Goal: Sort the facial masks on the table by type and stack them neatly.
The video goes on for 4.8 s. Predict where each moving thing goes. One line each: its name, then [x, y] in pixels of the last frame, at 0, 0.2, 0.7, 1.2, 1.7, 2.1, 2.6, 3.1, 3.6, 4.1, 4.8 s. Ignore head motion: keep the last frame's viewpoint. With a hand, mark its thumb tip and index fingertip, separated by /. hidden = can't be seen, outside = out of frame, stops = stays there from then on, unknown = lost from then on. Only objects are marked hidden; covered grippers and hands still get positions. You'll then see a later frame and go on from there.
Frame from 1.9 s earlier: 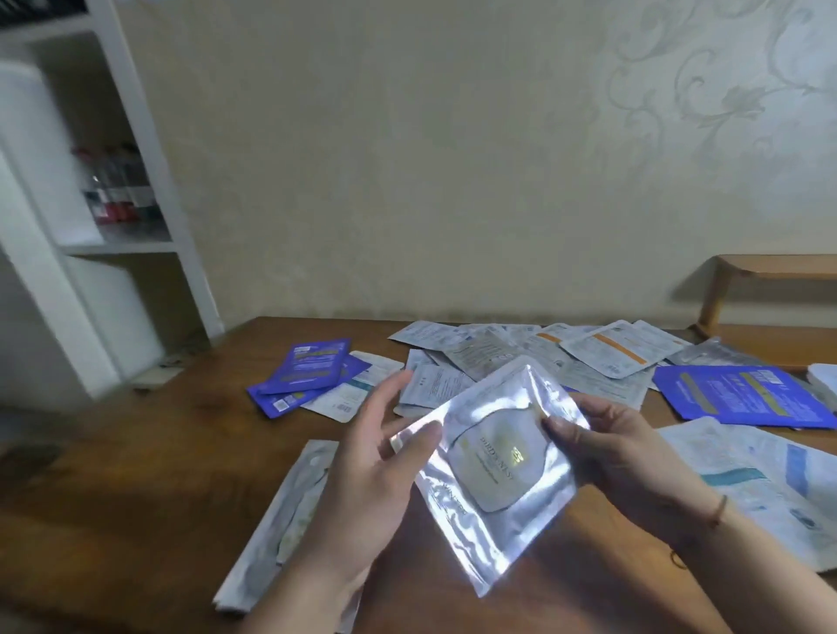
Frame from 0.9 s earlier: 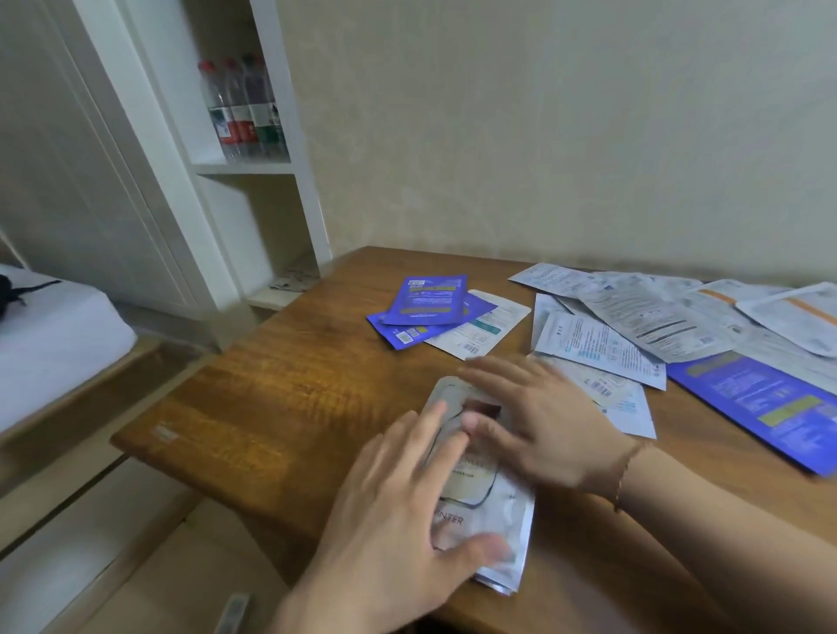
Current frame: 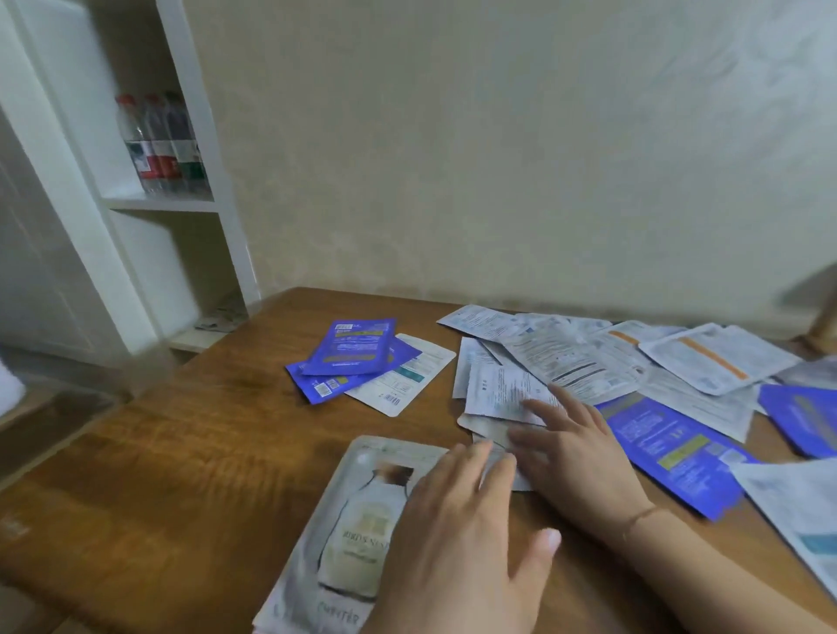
silver bird's nest mask packet: [565, 362] [565, 362] [565, 362] [565, 362] [545, 361] [613, 420] [731, 524] [539, 509] [407, 503] [373, 544] [378, 547]
white mask packet with teal stripe: hidden hidden [596, 453] [541, 423] [470, 386] stops
white mask packet with printed text: [513, 390] [544, 421] [518, 392] [476, 353] [441, 341] [428, 350] stops
left hand: [563, 532]/[526, 477] [606, 541]/[556, 443] [614, 519]/[549, 407] [525, 463]/[544, 372] [456, 436]/[472, 364] [605, 460]/[612, 410] [730, 612]/[653, 435] [477, 387]/[465, 344] [366, 574]/[351, 457] outside/[309, 497] outside/[351, 509]
right hand: [512, 450]/[510, 454] [585, 490]/[579, 494] [718, 551]/[662, 487] [655, 456]/[644, 419] [560, 394]/[561, 402] [698, 413]/[679, 409] [779, 407]/[767, 407] [553, 487]/[521, 486] [461, 430]/[468, 393] [405, 443]/[412, 418] [414, 455]/[414, 438]

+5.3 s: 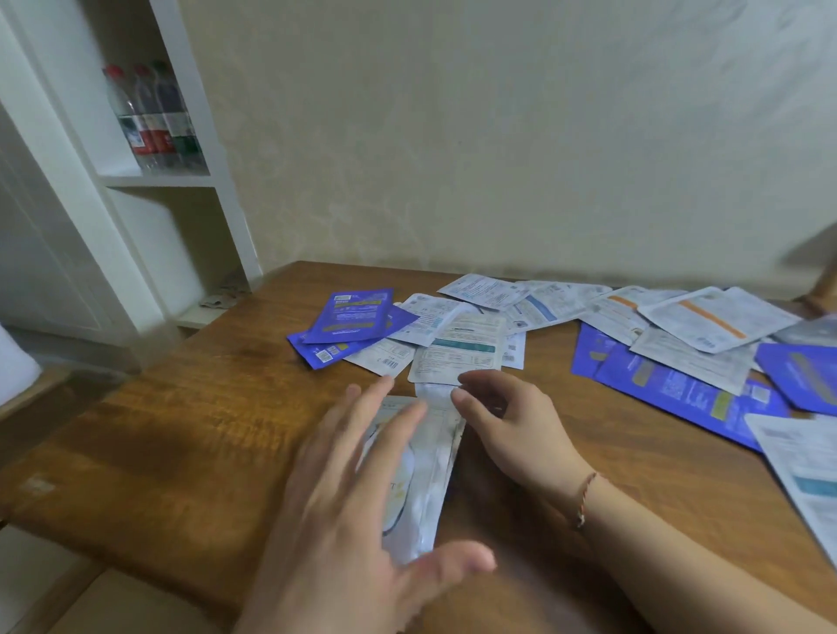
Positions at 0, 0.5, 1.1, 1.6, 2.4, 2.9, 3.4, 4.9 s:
silver bird's nest mask packet: [811, 332] [811, 332] [811, 332] outside outside outside outside [364, 492]
purple mask packet: [680, 395] [680, 395] [555, 347] [567, 344] [572, 360] stops
purple mask packet: [800, 376] [800, 376] [800, 376] [693, 370] [655, 358] stops
white mask packet with teal stripe: [804, 484] [804, 484] [792, 508] [794, 497] stops
white mask packet with blue stripe: outside outside outside [805, 476] stops
left hand: [490, 564]/[436, 405] [742, 401]/[711, 358] [658, 360]/[626, 356] [721, 420]/[681, 364] outside outside outside [378, 365]/[386, 349]
right hand: [452, 390]/[454, 373] [780, 394]/[785, 375] [708, 442]/[732, 411] outside outside outside outside [446, 547]/[438, 496]

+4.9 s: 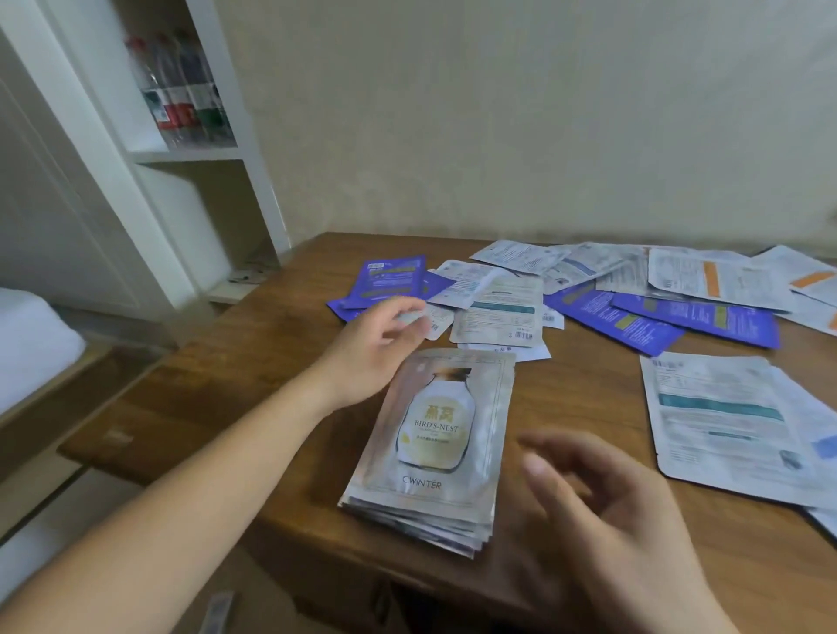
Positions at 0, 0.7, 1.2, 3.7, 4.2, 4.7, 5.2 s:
silver bird's nest mask packet: [438, 429] [427, 436] [446, 445] [406, 370] stops
silver bird's nest mask packet: [628, 276] [628, 276] [628, 276] [628, 276] [638, 262] [701, 306] [722, 333]
white mask packet with orange stripe: [713, 277] [713, 277] [713, 277] [713, 277] [713, 277] outside outside
left hand: [433, 319]/[434, 307] [418, 380]/[422, 375] [488, 513]/[446, 373] unknown
right hand: [522, 474]/[508, 432] [457, 421]/[516, 354] [466, 383]/[456, 344] [701, 365]/[689, 325] [836, 351]/[827, 390] [821, 327]/[806, 333] [733, 368]/[717, 339]

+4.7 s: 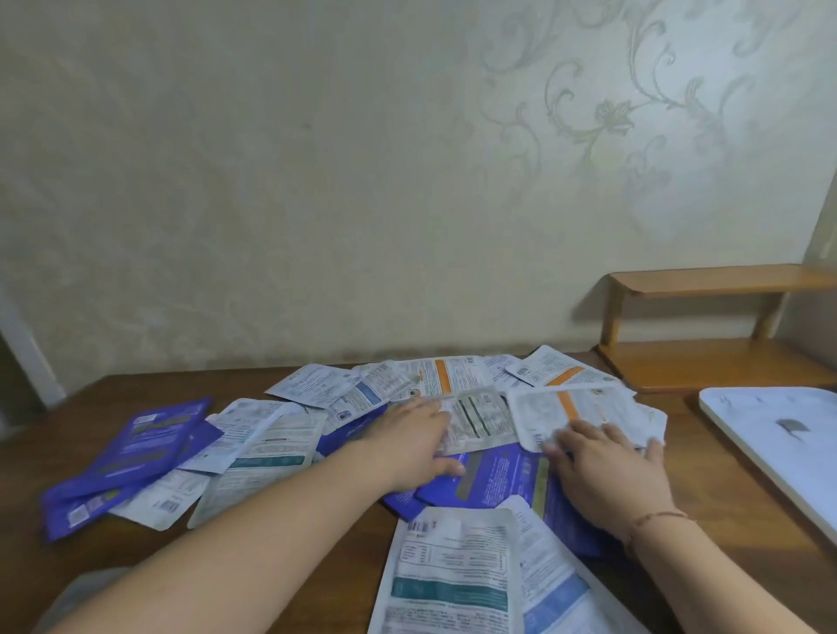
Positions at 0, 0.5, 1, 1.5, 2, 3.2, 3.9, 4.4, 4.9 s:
silver bird's nest mask packet: [473, 421] [482, 455] [533, 491] outside outside outside outside outside outside
white mask packet with orange stripe: [575, 414] [616, 421] stops
left hand: [462, 463]/[443, 431] [449, 500]/[451, 489] [461, 538]/[479, 514] outside/[168, 595] outside outside outside outside outside
right hand: [549, 440]/[550, 441] [482, 502]/[472, 466] [540, 523]/[505, 500] [326, 511]/[342, 473] [105, 570]/[136, 543] [153, 557]/[147, 551] outside/[178, 590] [103, 528]/[144, 496] [131, 561]/[153, 605]

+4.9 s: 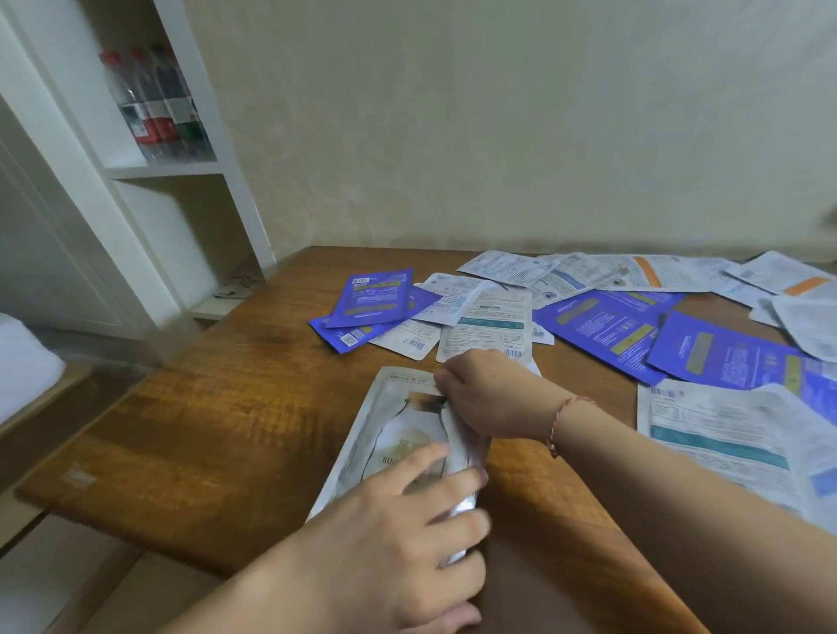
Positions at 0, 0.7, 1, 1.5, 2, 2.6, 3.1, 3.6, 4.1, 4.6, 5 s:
silver bird's nest mask packet: [399, 451] [397, 383] stops
purple mask packet: [604, 332] [604, 332] [604, 332] [604, 332] [603, 313] [469, 286] [446, 281] [489, 305] [515, 333] [523, 329] [523, 329]
purple mask packet: [647, 303] [647, 303] [647, 303] [647, 303] [647, 303] [602, 342] [711, 372] stops
purple mask packet: [739, 362] [739, 362] [739, 362] [739, 362] [786, 361] [819, 356] stops
white mask packet with teal stripe: [719, 451] [719, 451] [717, 472] [629, 397] [581, 390] stops
white mask packet with blue stripe: [811, 457] [811, 457] [811, 457] outside outside stops
white mask packet with teal stripe: [489, 324] [489, 324] [489, 324] [489, 324] hidden hidden [365, 316] [337, 318] [357, 303] [355, 310] [352, 316]
white mask packet with printed text: [449, 297] [449, 297] [449, 297] [449, 297] [449, 297] [389, 269] [356, 278] [321, 280] [324, 278] [324, 278] [324, 287]
purple mask packet: [371, 298] [371, 298] [371, 298] [371, 298] [371, 298] [371, 298] [287, 293] [256, 298] stops
white mask packet with blue stripe: [569, 277] [569, 277] [569, 277] [569, 277] [569, 277] [569, 277] [569, 277] [569, 277] [516, 282] [546, 283] [546, 283]
white mask packet with printed text: [505, 268] [505, 268] [505, 268] [505, 268] [505, 268] [505, 268] [505, 268] [505, 268] [522, 276] [624, 326] [640, 335]
left hand: [483, 589]/[457, 555] [508, 586]/[479, 548] [725, 607]/[687, 595] [751, 497]/[656, 422] [604, 353]/[586, 301] [465, 323]/[455, 280] [367, 353]/[362, 300] [336, 335]/[326, 303] [360, 336]/[355, 301] [343, 320]/[330, 296] [326, 332]/[309, 309]
right hand: [439, 367]/[461, 400] [457, 355]/[462, 362] [727, 436]/[714, 407] outside/[825, 385] [696, 345]/[702, 315] [623, 311]/[627, 308] [492, 331]/[478, 292] [523, 335]/[502, 327] [518, 300]/[523, 287] [617, 339]/[629, 317] [635, 351]/[644, 359]

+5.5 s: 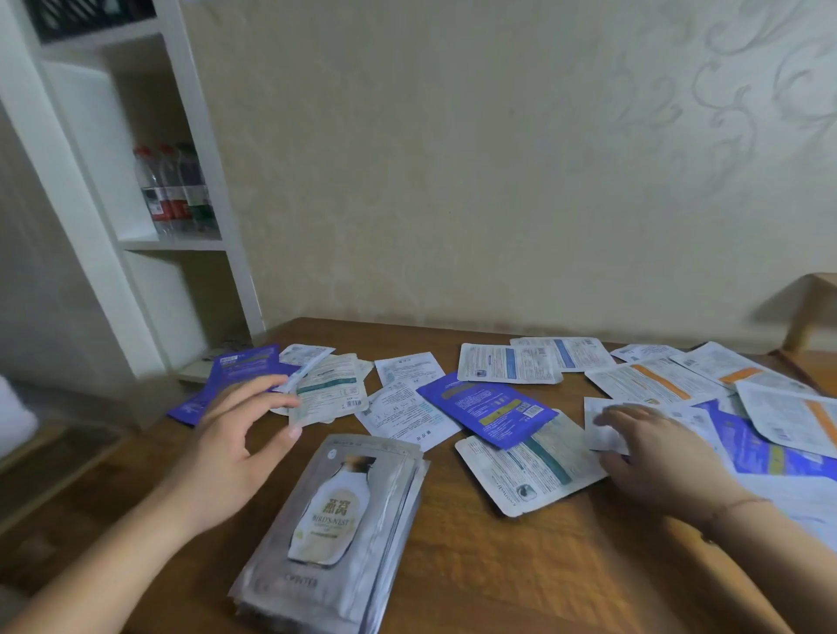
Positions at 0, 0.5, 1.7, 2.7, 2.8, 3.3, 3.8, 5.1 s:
purple mask packet: [487, 408] [471, 420] [537, 526] [481, 606] stops
white mask packet with teal stripe: [534, 464] [534, 464] [549, 401] [512, 424] [512, 424] [512, 424] hidden hidden
left hand: [298, 430]/[304, 405] [396, 568]/[399, 526] [502, 527]/[508, 491] [238, 550]/[249, 505] [206, 455]/[230, 454] [323, 435]/[338, 446] outside/[286, 449] [234, 407]/[221, 381]
right hand: [591, 442]/[580, 409] [488, 467]/[494, 461] [546, 465]/[547, 407] [497, 512]/[500, 460] [454, 512]/[448, 441] [411, 510]/[351, 417] [434, 509]/[386, 406] [354, 387]/[357, 405]

